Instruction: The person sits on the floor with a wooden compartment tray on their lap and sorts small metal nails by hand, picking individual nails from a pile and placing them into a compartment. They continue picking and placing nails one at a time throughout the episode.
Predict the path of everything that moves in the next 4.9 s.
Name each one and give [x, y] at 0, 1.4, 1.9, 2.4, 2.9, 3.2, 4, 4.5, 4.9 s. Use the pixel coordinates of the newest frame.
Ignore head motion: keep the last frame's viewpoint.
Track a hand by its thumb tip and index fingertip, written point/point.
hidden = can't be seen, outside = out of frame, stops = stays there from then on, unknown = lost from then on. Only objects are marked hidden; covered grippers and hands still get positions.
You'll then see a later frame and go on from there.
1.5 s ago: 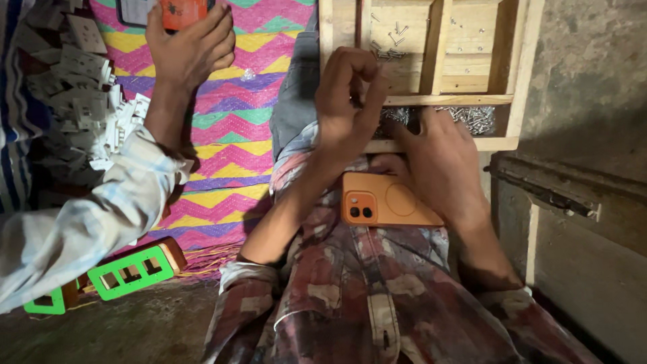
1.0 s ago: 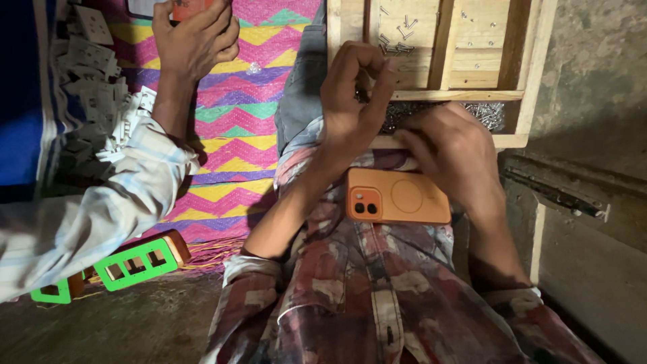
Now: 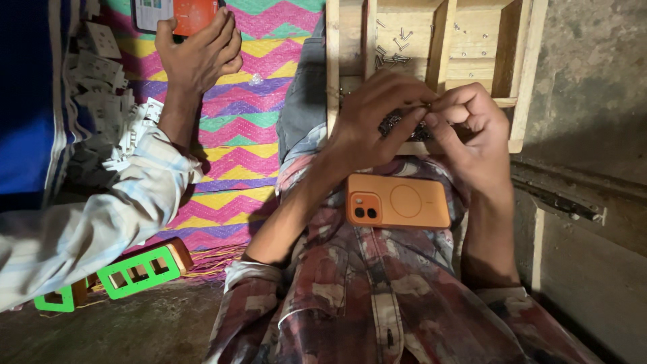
small metal nail: [428, 106] [425, 92] [417, 93] [422, 89] [424, 91] [425, 91] [430, 126] [420, 147] [403, 139]
left hand: [421, 110]/[429, 94] [410, 97]/[414, 87] [408, 94]/[401, 85] [407, 89]/[403, 82] [413, 93]/[408, 84] [408, 91]/[408, 82] [408, 122]/[415, 119] [410, 145]/[406, 143] [400, 127]/[395, 133]
right hand: [431, 116]/[442, 109] [432, 94]/[430, 96] [427, 92]/[426, 94] [433, 88]/[431, 82] [432, 93]/[435, 90] [438, 92]/[442, 82] [444, 132]/[445, 124] [428, 153]/[430, 143] [407, 152]/[416, 145]

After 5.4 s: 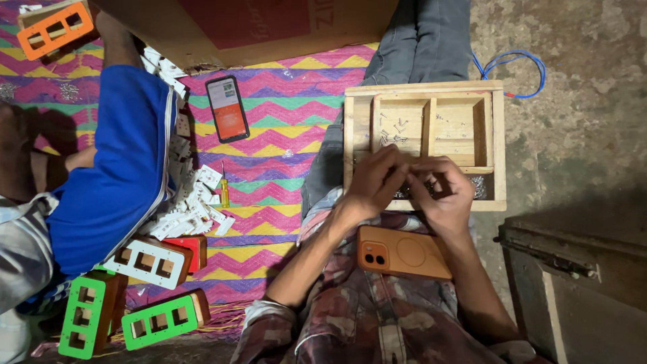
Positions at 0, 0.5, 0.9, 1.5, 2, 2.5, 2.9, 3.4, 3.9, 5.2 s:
small metal nail: [409, 168] [410, 164] [407, 153] [401, 151] hidden hidden hidden hidden hidden hidden
small metal nail: hidden hidden hidden hidden hidden hidden hidden hidden [376, 156] [394, 129]
left hand: [405, 167]/[410, 165] [403, 163]/[407, 159] [401, 152]/[402, 150] [397, 146]/[397, 145] [393, 137]/[388, 142] [394, 133]/[384, 139] [367, 122]/[372, 137] [361, 117]/[362, 132] [371, 121]/[364, 129] [388, 137]/[383, 122]
right hand: [411, 178]/[418, 169] [411, 173]/[416, 163] [409, 166]/[415, 154] [403, 160]/[410, 149] [415, 146]/[423, 139] [459, 121]/[464, 118] [373, 188]/[376, 165] [375, 167]/[373, 160] [383, 154]/[388, 150] [397, 131]/[405, 128]

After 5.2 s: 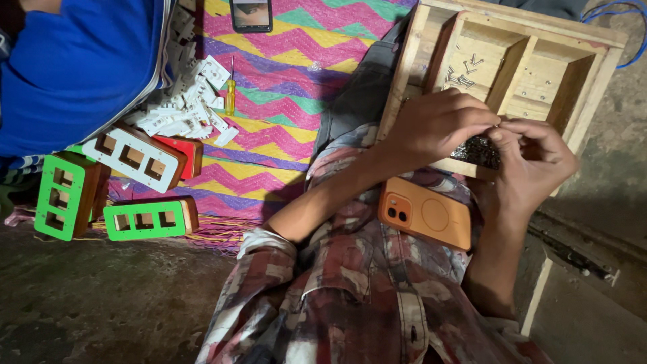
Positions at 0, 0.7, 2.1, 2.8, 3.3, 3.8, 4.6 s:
small metal nail: [498, 124] [500, 118] [496, 120] [499, 122] [499, 122] [502, 121] [481, 121]
left hand: [487, 133]/[496, 116] [488, 134]/[491, 121] [488, 127]/[496, 115] [492, 129]/[497, 118] [491, 131]/[499, 119] [488, 131]/[495, 119] [479, 115]/[464, 117]
right hand: [496, 125]/[509, 123] [501, 120]/[511, 119] [507, 123]/[511, 110] [511, 123]/[509, 115] [511, 124]/[510, 116] [511, 122]/[510, 114] [482, 124]/[486, 124]

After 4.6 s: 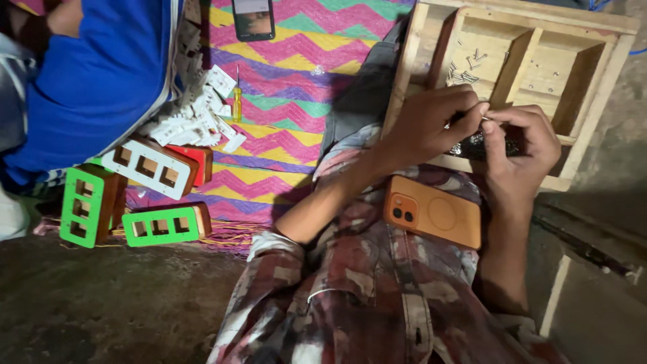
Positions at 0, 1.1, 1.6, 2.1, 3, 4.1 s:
left hand: [484, 112]/[468, 116] [482, 113]/[455, 123] [484, 110]/[470, 116] [461, 82]/[441, 102] [488, 79]/[478, 76] [497, 89]/[499, 79]
right hand: [487, 122]/[492, 121] [550, 114]/[557, 114] [566, 126]/[557, 124] [431, 178]/[449, 161] [504, 109]/[505, 103] [518, 97]/[534, 85]

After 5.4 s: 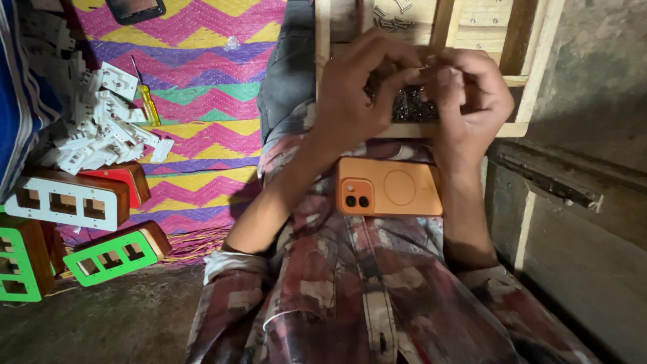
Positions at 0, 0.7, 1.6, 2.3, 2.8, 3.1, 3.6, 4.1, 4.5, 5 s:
small metal nail: [426, 68] [422, 73] [423, 76] [423, 72] [428, 77] [425, 84] [427, 82] [429, 82] hidden hidden
left hand: [410, 69]/[410, 62] [408, 74]/[406, 67] [409, 78]/[408, 71] [411, 74]/[410, 67] [418, 75]/[415, 67] [421, 76]/[419, 69] [424, 73]/[421, 70] [422, 76]/[415, 76] [421, 68]/[425, 61] [423, 72]/[395, 83]
right hand: [442, 72]/[444, 62] [431, 74]/[444, 67] [429, 67]/[427, 65] [435, 72]/[433, 64] [429, 77]/[433, 76] [427, 81]/[430, 82] [427, 82]/[431, 81] [423, 80]/[430, 83] [429, 79]/[433, 80] [509, 64]/[505, 64]

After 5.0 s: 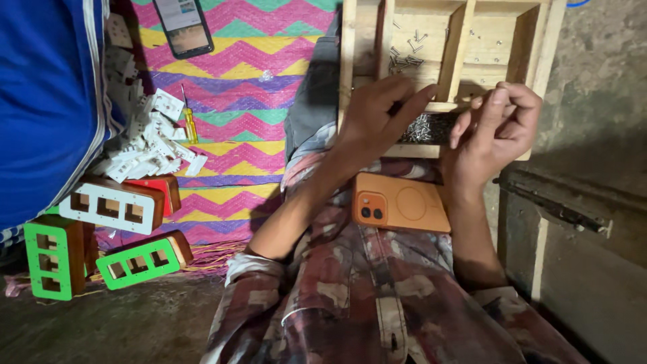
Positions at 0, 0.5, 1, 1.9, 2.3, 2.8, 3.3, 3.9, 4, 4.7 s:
small metal nail: hidden hidden hidden [435, 122] [450, 94] [450, 104] [444, 124] [434, 130] [432, 130] hidden
left hand: [431, 97]/[408, 106] [434, 91]/[412, 107] [390, 72]/[387, 102] [405, 71]/[389, 98] [444, 99]/[448, 76] [443, 113]/[445, 102] [439, 132]/[437, 128] [426, 133]/[423, 128] [423, 134]/[421, 132] [415, 118]/[416, 115]
right hand: [504, 92]/[501, 93] [534, 97]/[514, 88] [391, 171]/[395, 136] [441, 126]/[448, 117] [461, 97]/[461, 96] [461, 102]/[458, 101] [454, 122]/[451, 117] [443, 132]/[443, 119] [440, 135]/[440, 124] [443, 124]/[443, 113]

